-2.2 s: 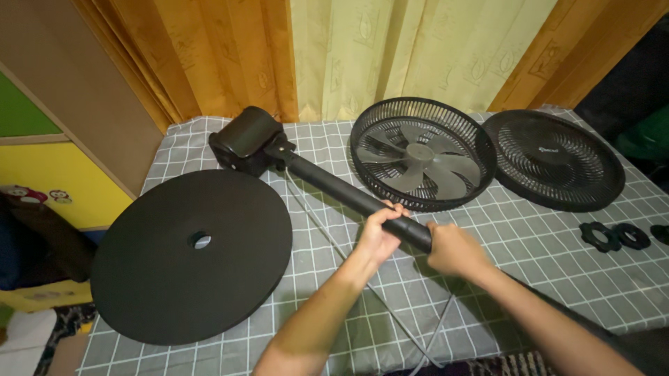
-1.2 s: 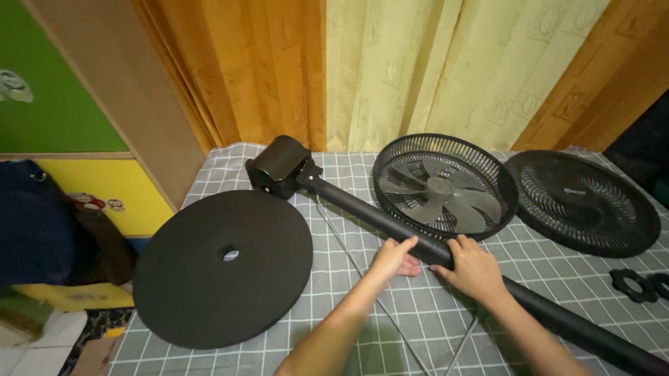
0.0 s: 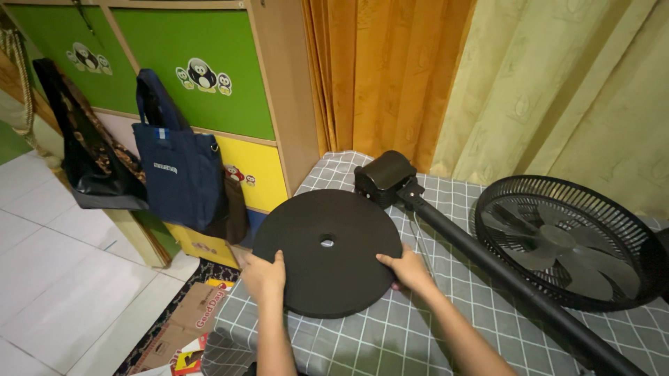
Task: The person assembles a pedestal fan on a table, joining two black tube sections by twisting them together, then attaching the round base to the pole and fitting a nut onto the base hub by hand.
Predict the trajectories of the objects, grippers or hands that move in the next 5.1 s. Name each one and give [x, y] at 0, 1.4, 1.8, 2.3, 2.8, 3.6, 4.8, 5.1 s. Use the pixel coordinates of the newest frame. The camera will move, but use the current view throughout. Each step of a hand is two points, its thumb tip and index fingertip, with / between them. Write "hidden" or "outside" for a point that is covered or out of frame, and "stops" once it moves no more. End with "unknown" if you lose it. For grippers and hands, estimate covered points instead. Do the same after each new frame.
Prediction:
black fan pole with motor head: [507, 282] [507, 282] [507, 282] [507, 282] [507, 282] [507, 282] [466, 319] [460, 316]
round black fan base: [327, 249] [534, 269] [584, 275] [664, 311] outside outside outside outside
left hand: [281, 249]/[251, 255] [440, 230]/[421, 215] [463, 249]/[452, 224] [534, 305]/[524, 268] [558, 341]/[555, 308] outside outside outside
right hand: [380, 257]/[393, 250] [624, 340]/[626, 324] [668, 372]/[651, 347] outside outside unknown

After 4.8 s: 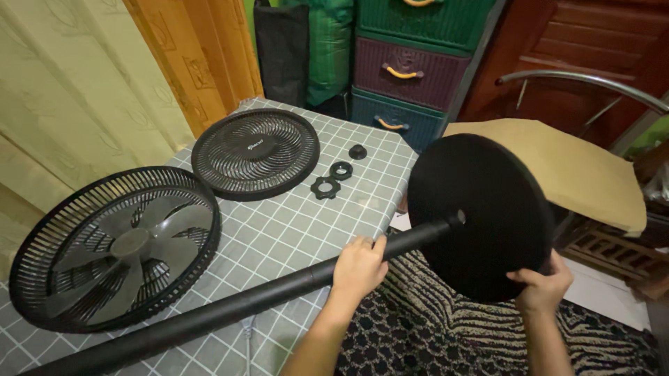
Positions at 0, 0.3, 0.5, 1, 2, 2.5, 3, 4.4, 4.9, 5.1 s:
black fan pole with motor head: [219, 314] [213, 320] [215, 322] [206, 324] [205, 341] [205, 341] [200, 344] [187, 352] stops
round black fan base: [478, 216] [474, 233] [475, 240] [472, 246] [482, 272] [480, 273] [485, 270] [487, 274] stops
left hand: [383, 263]/[381, 240] [391, 270]/[388, 250] [394, 275]/[390, 255] [398, 279]/[396, 256] [409, 303]/[415, 266] [408, 302]/[416, 267] [411, 300]/[416, 263] [414, 307]/[416, 275] stops
right hand: [520, 272]/[530, 240] [516, 289]/[525, 256] [520, 297]/[528, 261] [519, 310]/[523, 269] [520, 357]/[533, 318] [517, 295]/[537, 248] [544, 350]/[543, 312] [530, 260]/[496, 257] [523, 271]/[492, 268] [522, 272]/[493, 269]

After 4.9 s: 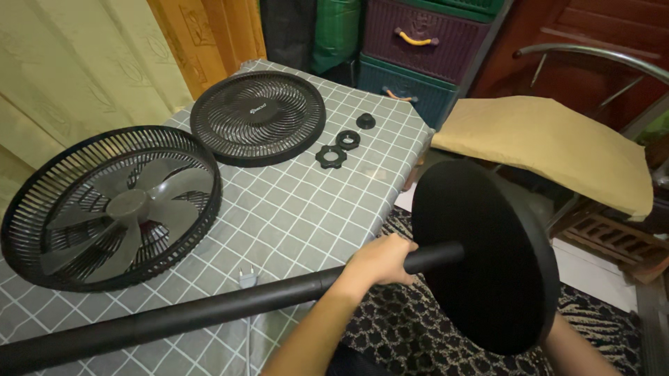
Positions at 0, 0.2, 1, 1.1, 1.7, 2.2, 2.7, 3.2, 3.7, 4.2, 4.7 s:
black fan pole with motor head: [188, 314] [189, 312] [233, 283] [217, 281] [197, 289] [182, 306] [214, 297] [262, 298] [354, 276] [355, 275] [280, 290]
round black fan base: [483, 255] [483, 255] [459, 204] [451, 202] [483, 213] [441, 248] [430, 249] [435, 267] [424, 270] [419, 268] [431, 259]
left hand: [409, 283]/[413, 253] [410, 282]/[412, 251] [412, 271]/[396, 249] [418, 267]/[396, 246] [400, 260]/[379, 232] [356, 280]/[341, 252] [355, 279]/[351, 252] [359, 290]/[355, 263] [348, 298]/[348, 263] [345, 297]/[346, 262] [352, 286]/[350, 262]
right hand: [522, 251]/[491, 247] [521, 252]/[492, 248] [464, 199]/[444, 198] [456, 192]/[437, 191] [479, 198]/[458, 195] [443, 202]/[423, 199] [445, 250]/[432, 248] [454, 271]/[441, 275] [439, 274]/[428, 277] [439, 283]/[430, 284] [468, 265]/[460, 265]

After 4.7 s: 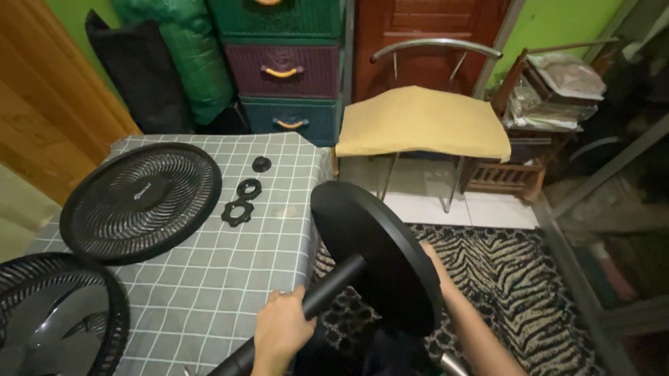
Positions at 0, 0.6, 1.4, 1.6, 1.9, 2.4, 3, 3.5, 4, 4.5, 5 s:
black fan pole with motor head: [243, 359] outside outside outside outside [224, 331] [410, 226] [535, 205] [534, 258] [406, 308] [370, 318]
round black fan base: [375, 257] [379, 246] [400, 232] [401, 232] [430, 227] [561, 209] hidden hidden hidden [577, 201] [451, 199]
left hand: [313, 319]/[302, 296] [313, 309]/[302, 280] outside outside outside outside/[69, 371] [290, 204]/[294, 190] [434, 168]/[452, 150] [442, 231]/[451, 218] [396, 233]/[397, 225] [284, 212]/[281, 184]
right hand: [407, 249]/[400, 252] [345, 295]/[348, 305] [364, 239]/[357, 244] [363, 242]/[358, 244] [390, 233]/[383, 233] [572, 199]/[560, 203] outside unknown

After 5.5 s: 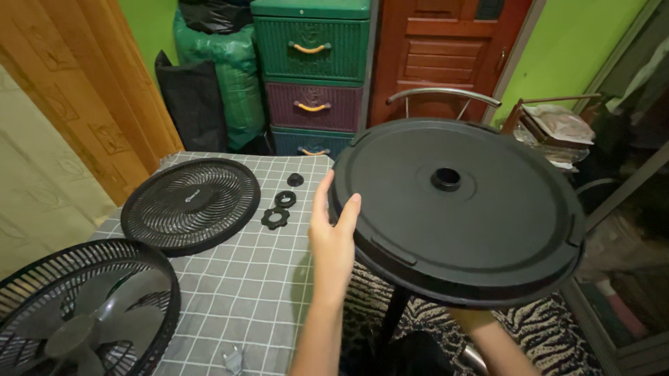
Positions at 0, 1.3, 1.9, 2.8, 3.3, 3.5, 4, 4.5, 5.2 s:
black fan pole with motor head: [393, 316] [404, 311] [406, 309] [401, 332] [401, 332] [401, 332] hidden hidden hidden
round black fan base: [455, 204] [486, 207] [475, 208] [442, 222] [450, 225] [447, 224] [448, 227] [451, 228] [454, 228]
black lobed locking nut: [275, 217] [278, 216] [269, 175] [438, 187] [444, 191] [444, 189] [443, 192] [447, 193] [449, 193]
left hand: [355, 195]/[336, 170] [291, 222]/[276, 209] [283, 186]/[272, 181] [434, 203]/[434, 189] [419, 190]/[436, 177] [433, 195]/[429, 171] [426, 203]/[431, 173] [430, 208]/[441, 173] [429, 206]/[441, 173]
right hand: [417, 267]/[425, 248] [465, 192]/[452, 163] [451, 190]/[447, 156] [460, 179]/[446, 165] [466, 211]/[448, 171] [462, 210]/[452, 176] [464, 216]/[459, 178] [467, 215]/[470, 185] [467, 217]/[468, 183]

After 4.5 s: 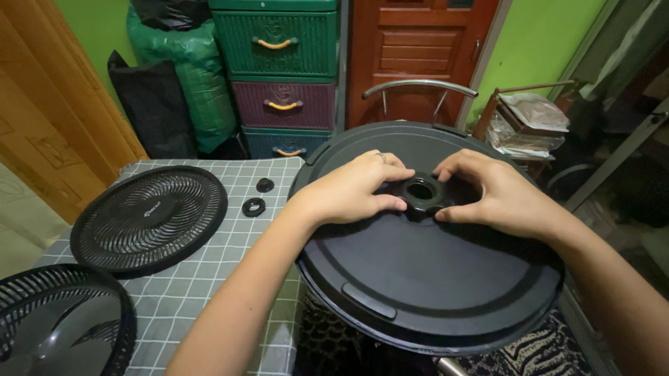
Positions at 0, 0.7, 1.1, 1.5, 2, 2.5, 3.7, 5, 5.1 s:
left hand: [403, 212]/[413, 175] [401, 211]/[413, 174] [409, 215]/[416, 174] [408, 218]/[417, 176] [404, 213]/[419, 166] [416, 221]/[414, 175] [394, 181]/[417, 142] [397, 176]/[415, 141] [397, 176]/[415, 140]
right hand: [441, 218]/[443, 185] [442, 220]/[441, 183] [440, 222]/[457, 190] [438, 218]/[453, 187] [446, 216]/[441, 181] [442, 222]/[456, 190] [469, 167]/[455, 173] [477, 189]/[447, 163] [479, 192]/[447, 170]

